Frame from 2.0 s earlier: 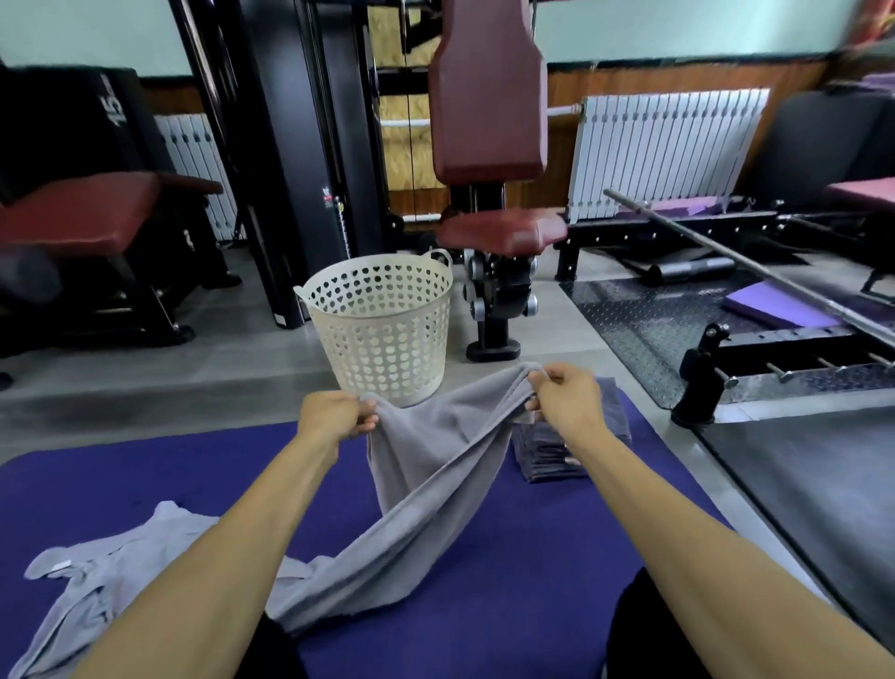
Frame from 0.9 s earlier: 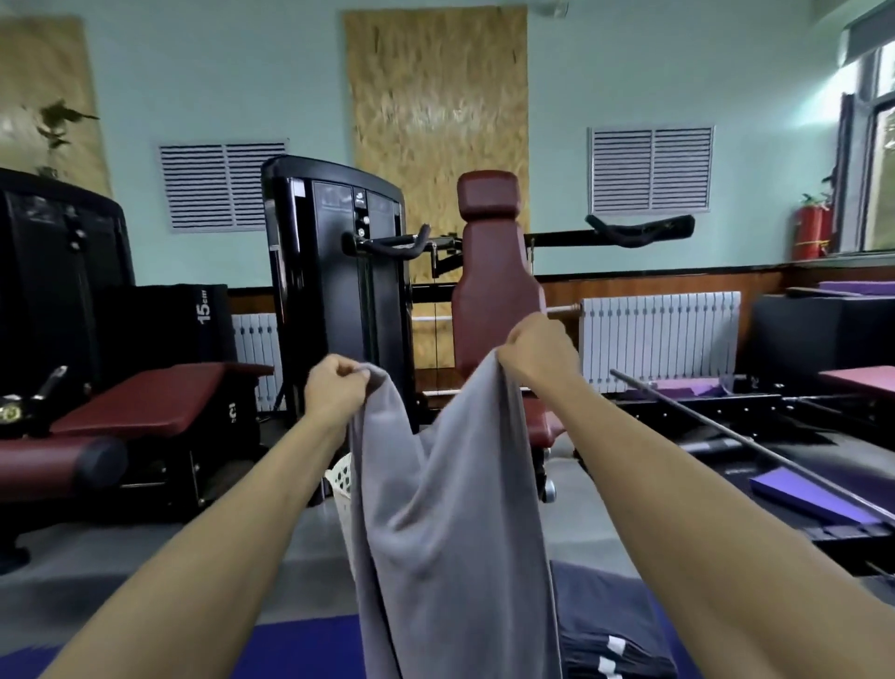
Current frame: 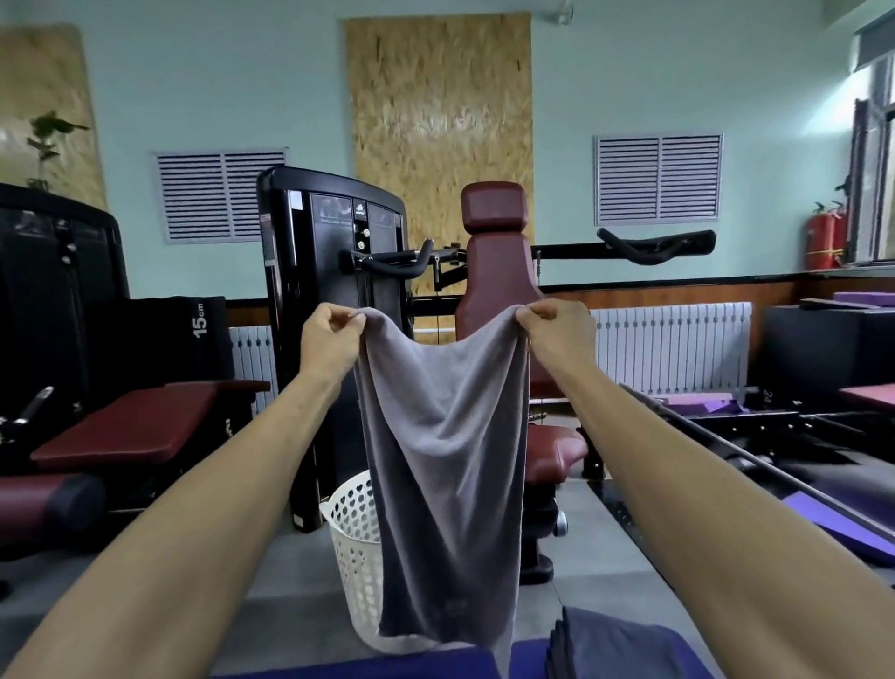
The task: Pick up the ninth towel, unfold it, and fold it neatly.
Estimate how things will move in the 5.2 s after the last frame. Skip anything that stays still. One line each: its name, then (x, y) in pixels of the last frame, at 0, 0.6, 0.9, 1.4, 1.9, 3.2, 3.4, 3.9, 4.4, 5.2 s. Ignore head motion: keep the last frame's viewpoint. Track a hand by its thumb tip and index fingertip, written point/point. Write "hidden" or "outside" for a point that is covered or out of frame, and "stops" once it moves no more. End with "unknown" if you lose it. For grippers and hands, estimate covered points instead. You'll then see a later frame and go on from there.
light gray towel: (447, 490) outside outside outside outside outside outside outside outside outside
left hand: (360, 315)/(358, 317) (390, 474)/(384, 492) (421, 672)/(418, 674) outside outside outside outside outside outside outside
right hand: (525, 310)/(517, 323) (564, 470)/(557, 482) (538, 662)/outside outside outside outside outside outside outside outside

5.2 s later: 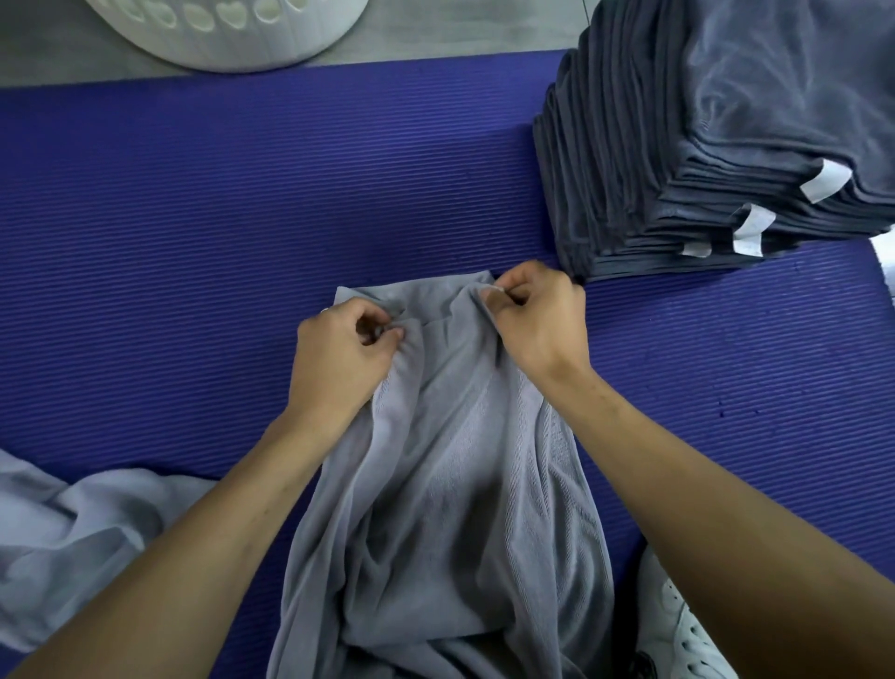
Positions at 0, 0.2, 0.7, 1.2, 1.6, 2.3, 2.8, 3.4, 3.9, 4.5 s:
light gray towel: (447, 497) (449, 500) (448, 498) (453, 556) outside hidden hidden outside outside (379, 567)
left hand: (401, 325)/(393, 318) (403, 322)/(393, 327) (383, 329)/(381, 335) (350, 331)/(363, 342) outside/(13, 603) unknown
right hand: (484, 282)/(495, 294) (482, 289)/(492, 301) (481, 291)/(493, 304) (484, 311)/(490, 328) (884, 493)/(885, 549) unknown

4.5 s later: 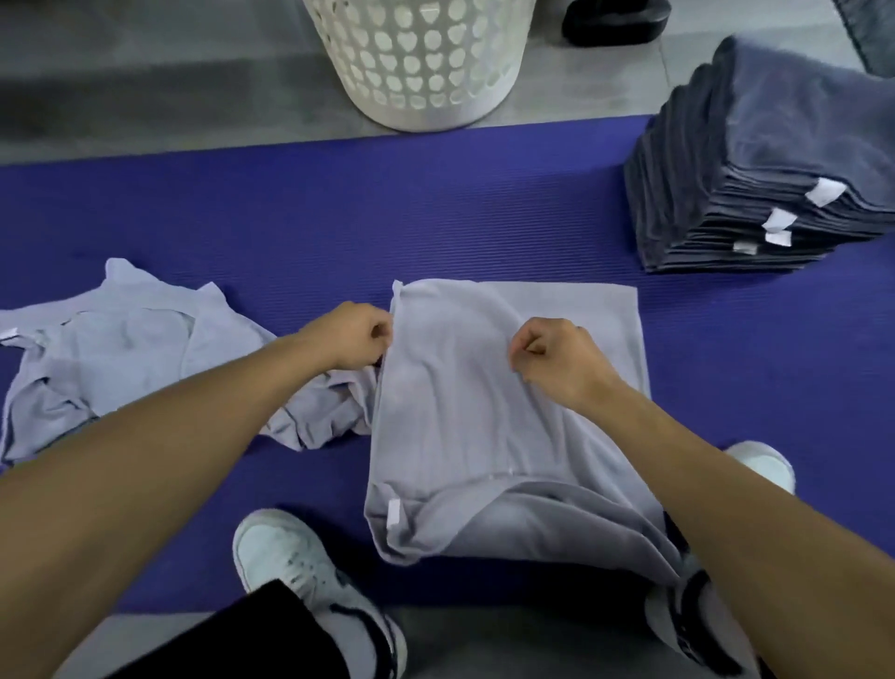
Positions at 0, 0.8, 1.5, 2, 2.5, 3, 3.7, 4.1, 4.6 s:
light gray towel: (503, 427) (485, 400) (482, 397) (483, 395) (491, 404) (519, 421) (529, 413) (525, 415) (538, 453)
left hand: (381, 340)/(385, 347) (386, 288)/(390, 291) (392, 286)/(390, 289) (382, 272)/(385, 272) (408, 288)/(409, 286) (545, 356)/(561, 316) (551, 350)/(555, 314) (548, 362)/(553, 325) (566, 519)/(582, 520)
right hand: (526, 357)/(512, 363) (447, 292)/(438, 291) (432, 297)/(433, 293) (435, 298)/(435, 293) (476, 316)/(462, 314) (649, 290)/(653, 288) (644, 319)/(633, 301) (674, 351)/(646, 325) (716, 557)/(707, 521)

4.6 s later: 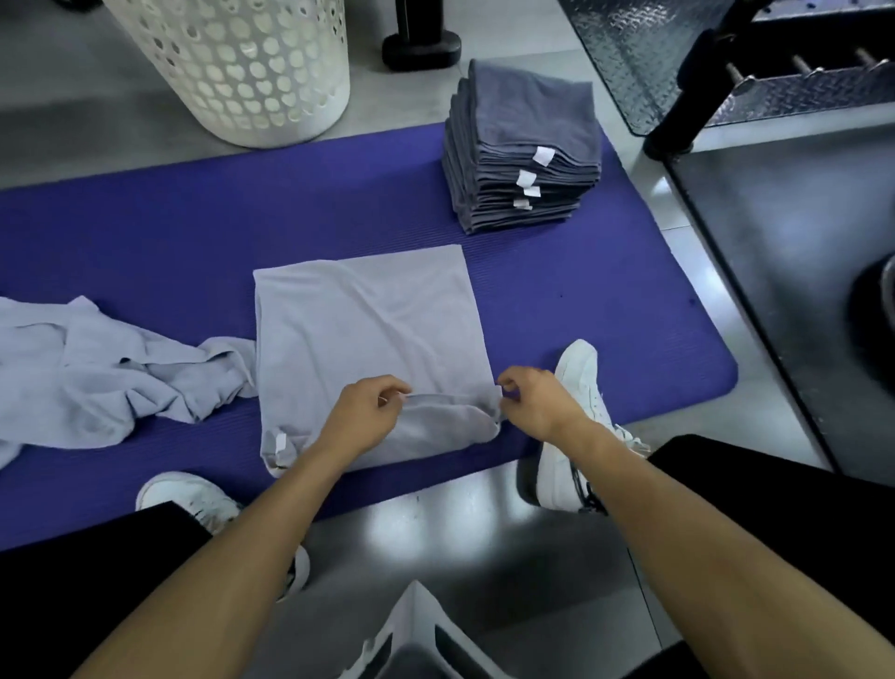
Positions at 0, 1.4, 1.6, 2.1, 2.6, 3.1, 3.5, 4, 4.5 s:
light gray towel: (375, 357) (377, 358) (375, 358) (376, 358) (377, 359) (369, 353) (360, 349) (337, 347) (332, 346)
left hand: (400, 397)/(413, 397) (470, 441)/(473, 442) (472, 438)/(477, 434) (474, 438)/(485, 430) (454, 443)/(470, 438) (295, 486)/(304, 481) (307, 485)/(300, 461) (279, 486)/(278, 477) (288, 482)/(282, 476)
right hand: (505, 399)/(503, 382) (485, 426)/(480, 422) (482, 433)/(482, 418) (498, 442)/(497, 427) (490, 440)/(495, 432) (399, 431)/(390, 442) (376, 442)/(362, 457) (335, 452)/(318, 448) (311, 472)/(313, 470)

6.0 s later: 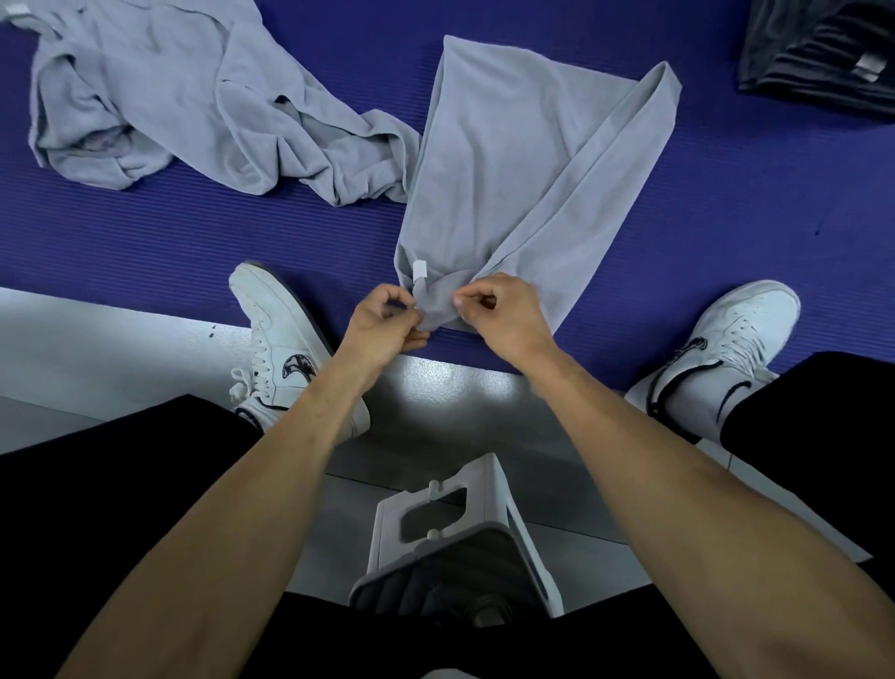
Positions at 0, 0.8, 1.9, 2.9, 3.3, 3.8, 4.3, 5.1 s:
light gray towel: (531, 189) (532, 225) outside (571, 246) (561, 210) (579, 187) (593, 200) (588, 191)
left hand: (418, 314)/(415, 307) (413, 335)/(409, 341) unknown
right hand: (460, 300)/(453, 300) (638, 358)/(631, 371) unknown

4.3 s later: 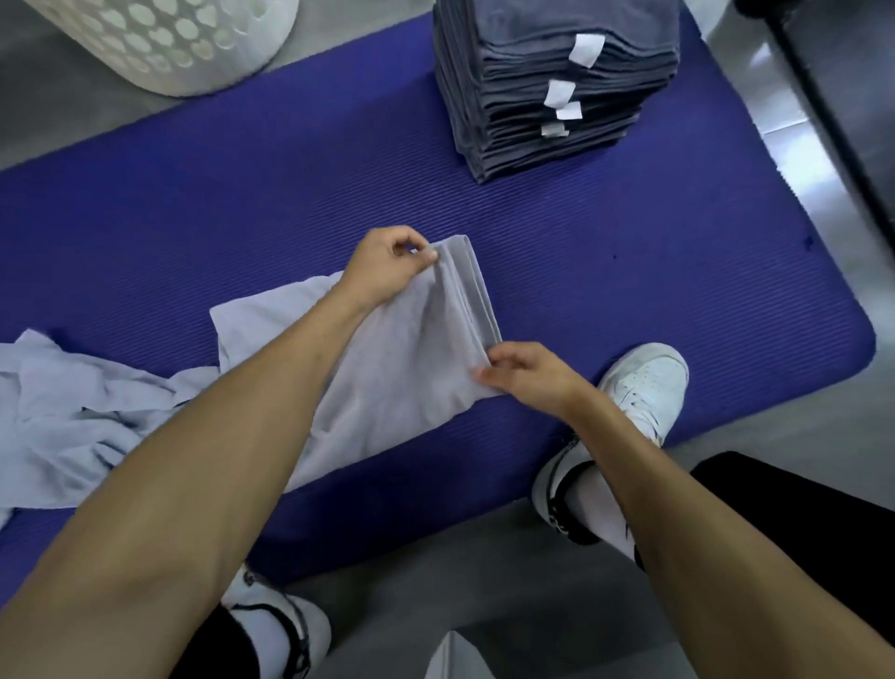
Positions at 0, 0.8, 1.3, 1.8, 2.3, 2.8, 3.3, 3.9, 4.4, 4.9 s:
light gray towel: (385, 361) (393, 337) (375, 361) (290, 377) (254, 463) (230, 476) (272, 645) (261, 336) (348, 433) (386, 470)
left hand: (435, 255)/(432, 258) (453, 236)/(442, 241) (398, 222)/(387, 237) (67, 191)/(65, 212) outside outside outside outside (222, 456)/(207, 474) (286, 448)/(268, 467)
right hand: (472, 370)/(473, 376) (509, 366)/(508, 374) (510, 376)/(525, 392) (452, 298)/(443, 299) (400, 67)/(426, 125) (428, 222)/(446, 233) (543, 302)/(484, 283) outside/(447, 70) (518, 390)/(503, 413) (491, 409)/(491, 425)

